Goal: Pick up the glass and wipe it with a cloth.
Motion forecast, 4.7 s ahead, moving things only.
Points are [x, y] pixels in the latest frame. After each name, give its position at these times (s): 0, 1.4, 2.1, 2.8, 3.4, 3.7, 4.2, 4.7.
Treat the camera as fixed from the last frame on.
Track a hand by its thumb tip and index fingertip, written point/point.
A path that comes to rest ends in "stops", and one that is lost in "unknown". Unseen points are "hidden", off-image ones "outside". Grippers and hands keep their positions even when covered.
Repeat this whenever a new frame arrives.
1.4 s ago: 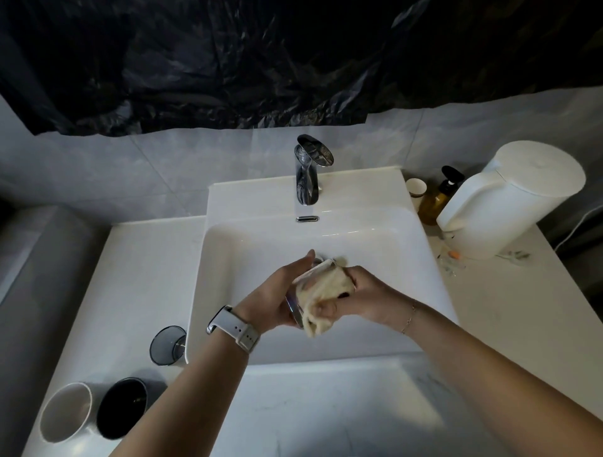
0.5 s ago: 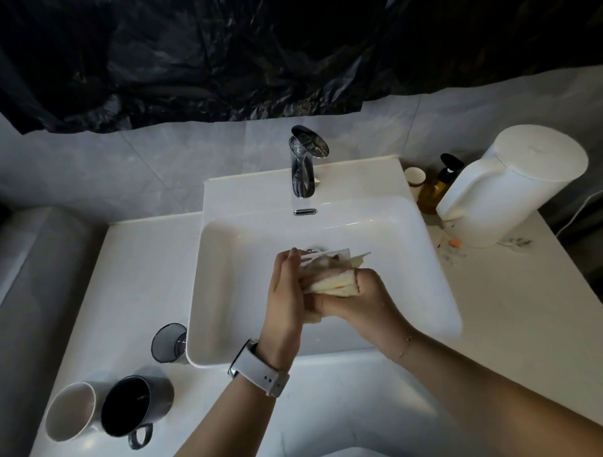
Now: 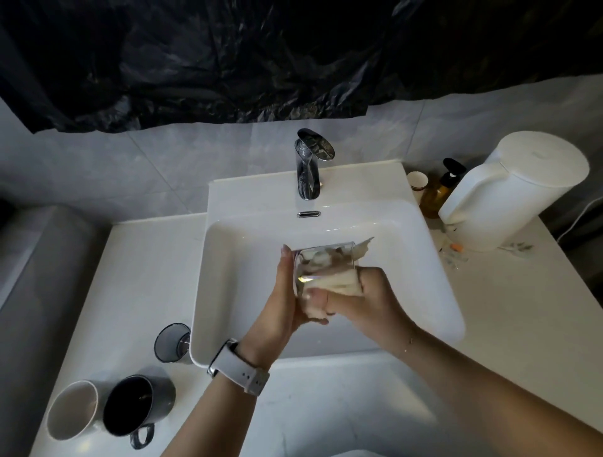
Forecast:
clear iridescent drinking glass: [325, 269] [314, 273] [319, 275] [321, 267] [307, 284] [317, 290] [325, 316] [310, 285]
cream spotted cloth: [334, 280] [323, 296] [320, 291] [341, 277] [318, 278] [333, 288] [327, 303] [340, 335]
left hand: [290, 241]/[333, 258] [284, 249]/[334, 261] [288, 264]/[309, 267] [298, 255]/[326, 266] [287, 271]/[308, 283] [291, 268]/[319, 281] [307, 283]/[318, 311] [283, 263]/[305, 281]
right hand: [310, 290]/[309, 281] [292, 312]/[295, 286] [304, 287]/[298, 285] [328, 277]/[327, 289] [319, 271]/[310, 259] [327, 283]/[337, 262] [332, 298]/[342, 289] [331, 304]/[334, 310]

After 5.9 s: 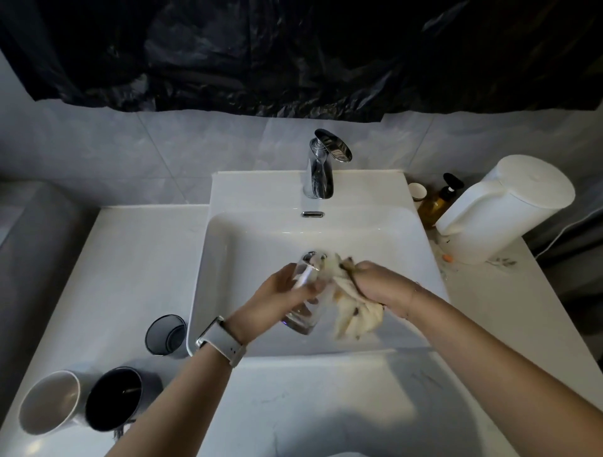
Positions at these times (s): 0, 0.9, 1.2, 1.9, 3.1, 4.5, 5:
clear iridescent drinking glass: [307, 297] [311, 316] [313, 317] [316, 298] [315, 316] [305, 280] [313, 286]
cream spotted cloth: [351, 300] [301, 275] [305, 272] [331, 266] [306, 281] [340, 276] [344, 283]
left hand: [324, 280]/[320, 278] [297, 282]/[327, 293] [298, 279]/[326, 295] [294, 266]/[326, 281] [300, 284]/[327, 297] [290, 247]/[338, 264] unknown
right hand: [337, 265]/[339, 290] [309, 284]/[300, 265] [310, 282]/[302, 269] [329, 278]/[331, 246] [309, 287]/[311, 250] [340, 284]/[341, 251] unknown

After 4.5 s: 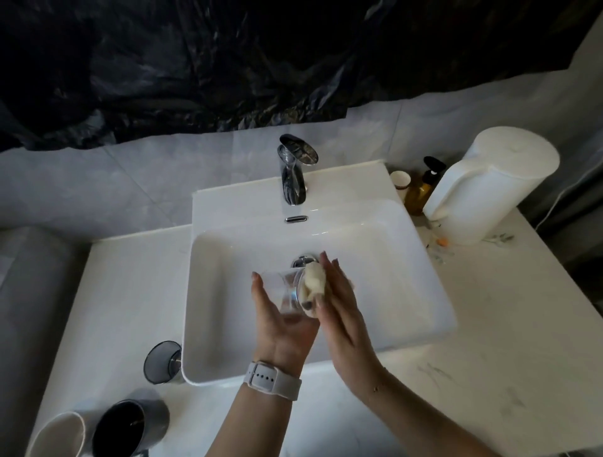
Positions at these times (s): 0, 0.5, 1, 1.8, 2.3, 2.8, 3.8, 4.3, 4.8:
clear iridescent drinking glass: [287, 291] [296, 296] [304, 300] [304, 291] [310, 287] [308, 297] [321, 313] [327, 321] [314, 304]
cream spotted cloth: [314, 285] [320, 291] [326, 296] [327, 333] [375, 274] [339, 292] [315, 312] [331, 321] [341, 286]

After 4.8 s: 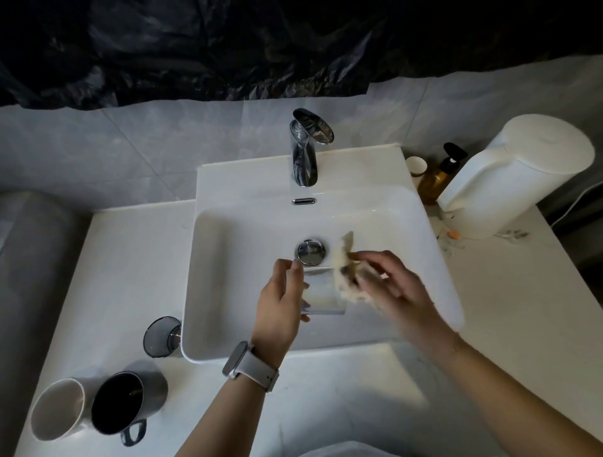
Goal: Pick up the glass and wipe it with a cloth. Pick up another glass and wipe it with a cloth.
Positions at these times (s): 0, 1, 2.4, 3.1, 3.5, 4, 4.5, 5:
clear iridescent drinking glass: [320, 292] [310, 259] [72, 335] [120, 333] [112, 338] stops
cream spotted cloth: [351, 275] [337, 254] [189, 315] [213, 305] [253, 298] [290, 317] [301, 325] [349, 350]
smoky grey drinking glass: [163, 337] [163, 337] [163, 337] [163, 337] [163, 337] [161, 333] [220, 316] [333, 285]
left hand: [295, 261]/[302, 275] [272, 258]/[309, 256] [87, 336]/[32, 317] [129, 343]/[95, 324] [144, 338]/[118, 291] [177, 347]/[156, 320] [248, 327]/[193, 269] [354, 290]/[354, 281]
right hand: [359, 275]/[349, 264] [349, 236]/[320, 229] [199, 297]/[184, 303] [224, 294]/[207, 291] [262, 284]/[247, 278] [301, 310]/[281, 300] [291, 333]/[292, 285] [321, 318]/[340, 284]

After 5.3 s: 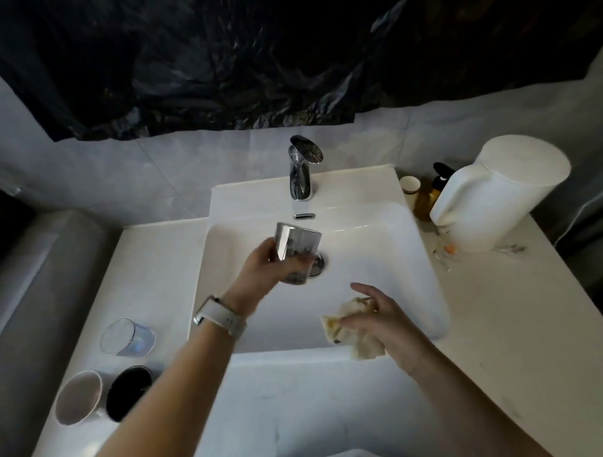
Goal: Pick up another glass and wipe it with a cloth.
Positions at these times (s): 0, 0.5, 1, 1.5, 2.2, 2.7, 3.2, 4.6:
cream spotted cloth: [353, 327] [376, 307] [365, 274] [347, 276] [301, 283] [311, 287] [337, 271] [322, 286]
smoky grey drinking glass: [296, 252] [285, 240] [294, 277] [295, 293] [296, 307] [310, 302] [316, 290] [312, 301]
left hand: [318, 261]/[305, 250] [269, 228]/[295, 213] [304, 300]/[285, 269] [287, 282]/[293, 289] [285, 279]/[298, 291] [296, 281]/[308, 290] [314, 275]/[310, 274] [291, 268]/[306, 285]
right hand: [338, 320]/[346, 286] [378, 293]/[373, 276] [365, 263]/[356, 255] [339, 257]/[345, 259] [300, 295]/[330, 266] [298, 318]/[303, 312] [316, 271]/[309, 270] [305, 310]/[302, 309]

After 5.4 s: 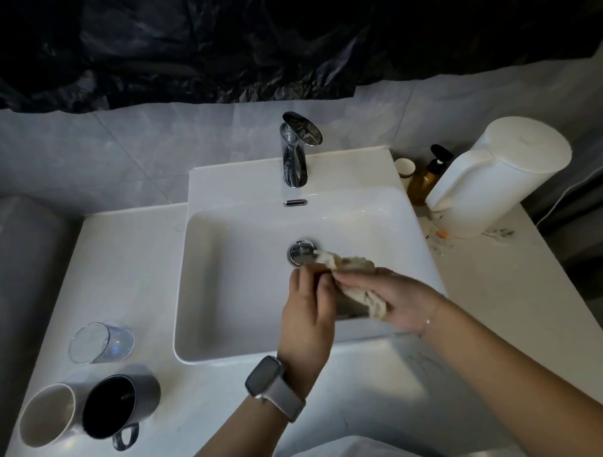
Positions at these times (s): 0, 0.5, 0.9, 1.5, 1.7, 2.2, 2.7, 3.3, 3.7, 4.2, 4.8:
cream spotted cloth: [356, 280] [331, 269] [330, 273] [319, 269] [341, 258] [320, 293] [347, 282] [318, 307] [322, 310] [326, 303] [333, 308]
smoky grey drinking glass: [345, 296] [335, 276] [316, 288] [318, 275] [322, 292] [316, 273] [309, 288] [310, 287] [307, 291] [297, 297] [304, 300]
left hand: [326, 274]/[335, 275] [308, 260]/[324, 263] [298, 246]/[316, 263] [286, 244]/[320, 268] [309, 270]/[314, 270] [287, 264]/[299, 272] [299, 279]/[292, 265] [295, 275]/[297, 279] [294, 272]/[300, 271] [298, 299]/[295, 273] [304, 301]/[298, 274]
right hand: [333, 277]/[324, 281] [319, 288]/[330, 294] [316, 298]/[321, 296] [306, 297]/[313, 296] [316, 270]/[305, 273] [315, 300]/[319, 311] [352, 252]/[331, 257] [320, 300]/[320, 313] [319, 291]/[313, 303] [316, 273]/[301, 289] [328, 283]/[311, 294]

